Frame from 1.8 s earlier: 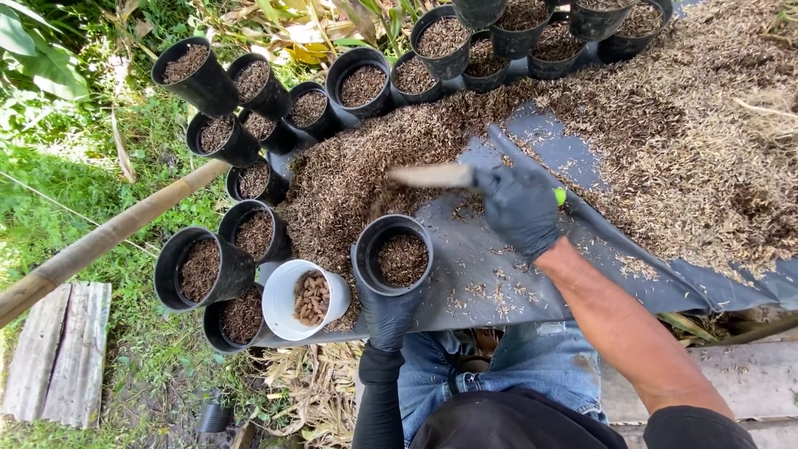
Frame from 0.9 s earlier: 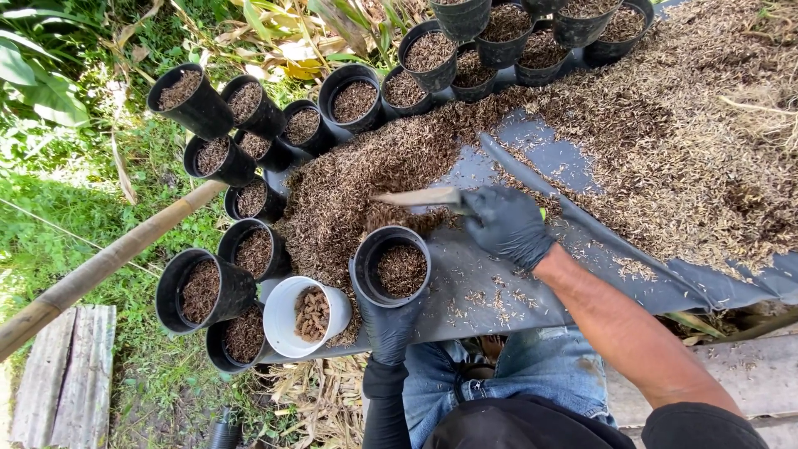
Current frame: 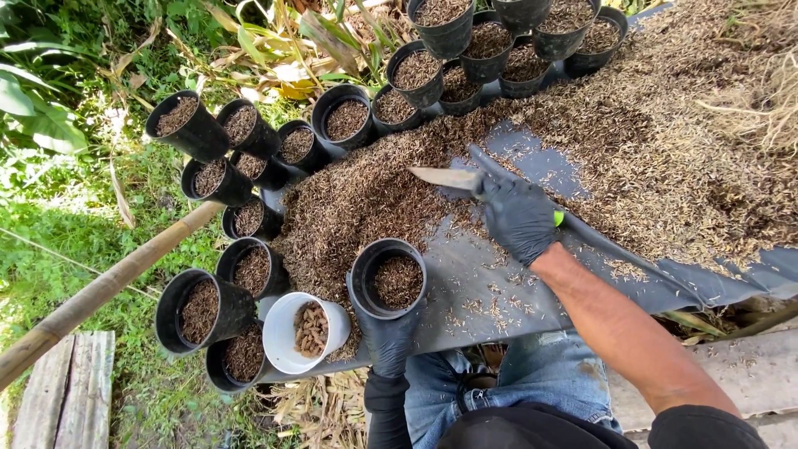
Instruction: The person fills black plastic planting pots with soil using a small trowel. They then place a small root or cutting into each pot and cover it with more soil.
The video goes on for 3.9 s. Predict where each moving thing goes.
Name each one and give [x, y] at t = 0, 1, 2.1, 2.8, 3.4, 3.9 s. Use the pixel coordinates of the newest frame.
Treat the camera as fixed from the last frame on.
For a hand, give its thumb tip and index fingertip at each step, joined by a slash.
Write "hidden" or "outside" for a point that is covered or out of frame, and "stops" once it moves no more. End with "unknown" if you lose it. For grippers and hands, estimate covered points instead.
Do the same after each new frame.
hand trowel with gray and green handle: [484, 186] [480, 179] [482, 257] [485, 222] [510, 192] [512, 192]
black plastic pot with soil: [388, 278] [387, 280] [390, 290] [395, 281] [436, 248] [436, 248]
left hand: [425, 307]/[364, 269] [420, 309]/[354, 272] [412, 303]/[366, 270] [429, 304]/[366, 265] [456, 317]/[400, 284] [448, 310]/[410, 277]
right hand: [490, 211]/[500, 189] [482, 195]/[486, 174] [484, 271]/[487, 254] [486, 240]/[493, 219] [511, 204]/[525, 183] [512, 213]/[515, 185]

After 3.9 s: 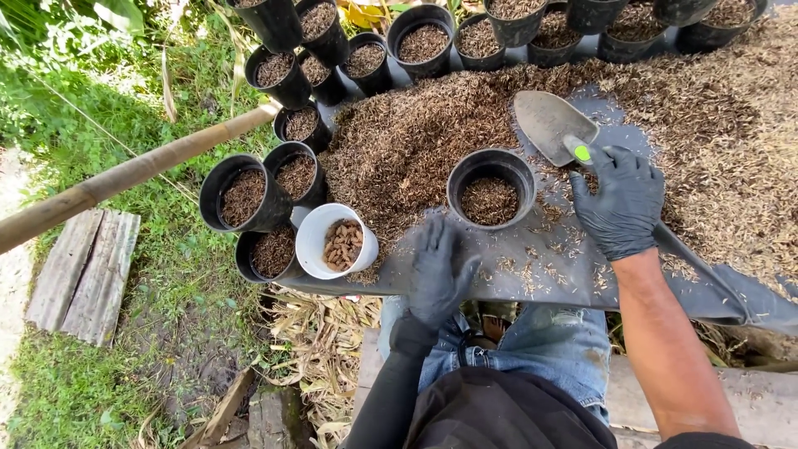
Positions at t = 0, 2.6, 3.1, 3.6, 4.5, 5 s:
white cup of root cuttings: [335, 242] [335, 242] [335, 242] [335, 242] [329, 239] [257, 283]
stack of empty black pots: hidden [375, 360] [413, 250] [418, 254] [427, 253] [389, 256]
left hand: [481, 257]/[449, 217] [348, 364]/[359, 311] [424, 302]/[392, 262] [421, 302]/[390, 261] [355, 263]/[328, 271] [290, 311]/[251, 323]
right hand: [574, 175]/[587, 146] [409, 408]/[383, 311] [421, 301]/[455, 219] [409, 300]/[451, 225] [421, 308]/[432, 233] [379, 309]/[414, 234]

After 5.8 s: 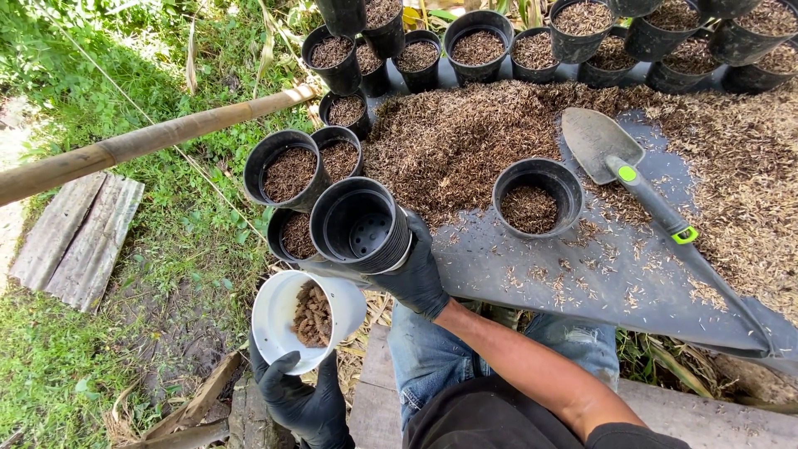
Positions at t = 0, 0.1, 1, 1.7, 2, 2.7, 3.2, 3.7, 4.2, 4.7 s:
hand trowel with gray and green handle: [626, 173] [626, 173] [626, 173] [626, 173] [626, 173] [626, 173] [633, 208] outside [682, 176] [659, 166]
black plastic pot with soil: [537, 200] [537, 200] [537, 200] [536, 203] [561, 226] [553, 223] stops
white cup of root cuttings: [307, 319] [312, 320] [448, 252] [449, 233] stops
left hand: [330, 350]/[298, 365] [336, 352]/[301, 365] [456, 288]/[413, 272] [483, 265]/[416, 241] [484, 251]/[427, 227] [473, 280]/[437, 267] [553, 276]/[502, 228] [534, 243]/[509, 205] stops
right hand: [358, 268]/[410, 218] [358, 269]/[409, 216] [471, 284]/[482, 244] [548, 247]/[541, 236] [568, 264]/[562, 257] [637, 211]/[653, 183] [637, 226]/[638, 190] [773, 212]/[784, 161] [679, 220]/[671, 186] [663, 222]/[644, 188]

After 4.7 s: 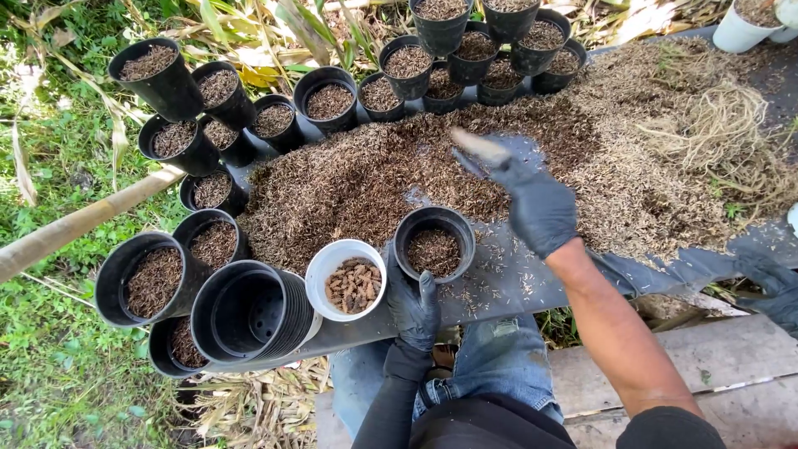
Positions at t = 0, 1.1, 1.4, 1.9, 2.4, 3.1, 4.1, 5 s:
hand trowel with gray and green handle: [509, 166] [505, 186] [498, 222] [516, 233] [569, 203] [471, 183] [526, 226] [386, 158]
black plastic pot with soil: [434, 246] [433, 243] [435, 244] [436, 244] [435, 245] [436, 244] [434, 270] [439, 284]
left hand: [426, 269]/[394, 240] [419, 271]/[391, 241] [423, 269]/[394, 241] [426, 271]/[394, 242] [424, 271]/[394, 242] [423, 270]/[394, 241] [390, 267]/[471, 254] [448, 304]/[422, 255]
right hand: [526, 213]/[503, 188] [511, 226]/[486, 206] [507, 264]/[485, 241] [515, 272]/[496, 249] [552, 246]/[546, 215] [468, 217]/[459, 192] [572, 272]/[567, 237] [395, 191]/[388, 172]

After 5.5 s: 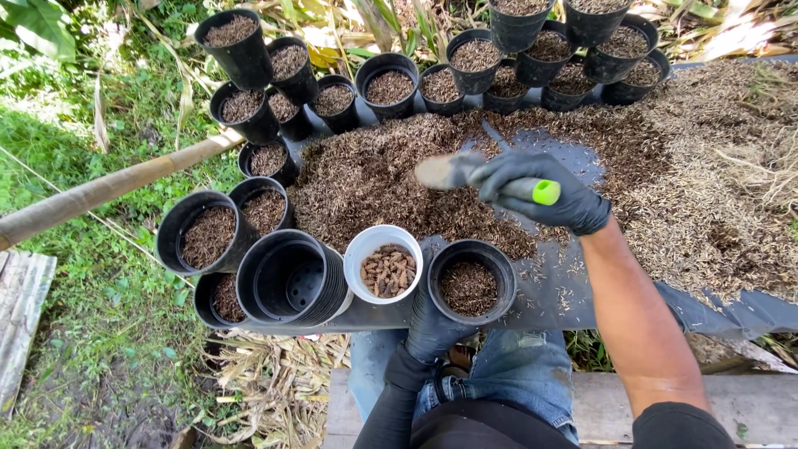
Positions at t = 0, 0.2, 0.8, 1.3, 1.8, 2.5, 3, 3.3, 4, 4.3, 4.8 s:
hand trowel with gray and green handle: [476, 175] [478, 171] [546, 234] [640, 272] [579, 247] [550, 309] [504, 297] [612, 251] [606, 253] [548, 300] [513, 291]
left hand: [491, 317]/[463, 264] [480, 311]/[458, 261] [437, 284]/[471, 259] [425, 260]/[497, 266] [422, 257]/[478, 254] [417, 262]/[464, 251] [432, 266]/[475, 263] [432, 264]/[482, 265] [420, 257]/[488, 263] [419, 257]/[495, 266] [418, 264]/[492, 276]
right hand: [490, 202]/[481, 197] [482, 200]/[477, 194] [556, 260]/[564, 244] [693, 250]/[690, 258] [625, 244]/[620, 243] [570, 310]/[588, 309] [511, 315]/[526, 298] [651, 244]/[668, 257] [653, 245]/[653, 253] [565, 305]/[588, 300] [520, 289]/[540, 286]

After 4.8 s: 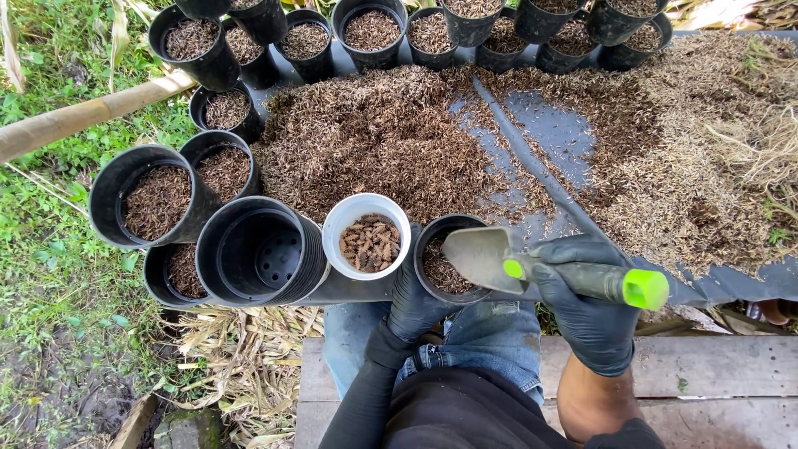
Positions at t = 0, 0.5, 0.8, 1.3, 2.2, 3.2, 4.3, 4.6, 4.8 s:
hand trowel with gray and green handle: [514, 268] [523, 270] [598, 229] [550, 204] [533, 265] [530, 223] stops
black plastic pot with soil: [451, 259] [456, 259] [459, 260] [461, 260] [455, 260] [460, 256] [487, 245] stops
white cup of root cuttings: [367, 237] [367, 237] [367, 237] [367, 237] [367, 237] [367, 237] [386, 259] [392, 264] [391, 265]
left hand: [407, 235]/[486, 249] [405, 240]/[479, 250] [409, 235]/[481, 244] [409, 235]/[479, 239] [413, 230]/[488, 241] [435, 297]/[410, 266] [386, 304]/[382, 289] [385, 309]/[389, 295] [383, 308]/[388, 296]
right hand: [524, 267]/[546, 264] [527, 265]/[541, 272] [651, 231]/[651, 242] [587, 205]/[582, 209] [567, 260]/[574, 270] [545, 263]/[533, 247] [533, 254]/[542, 236] [482, 273]/[479, 268] [423, 299]/[414, 296]

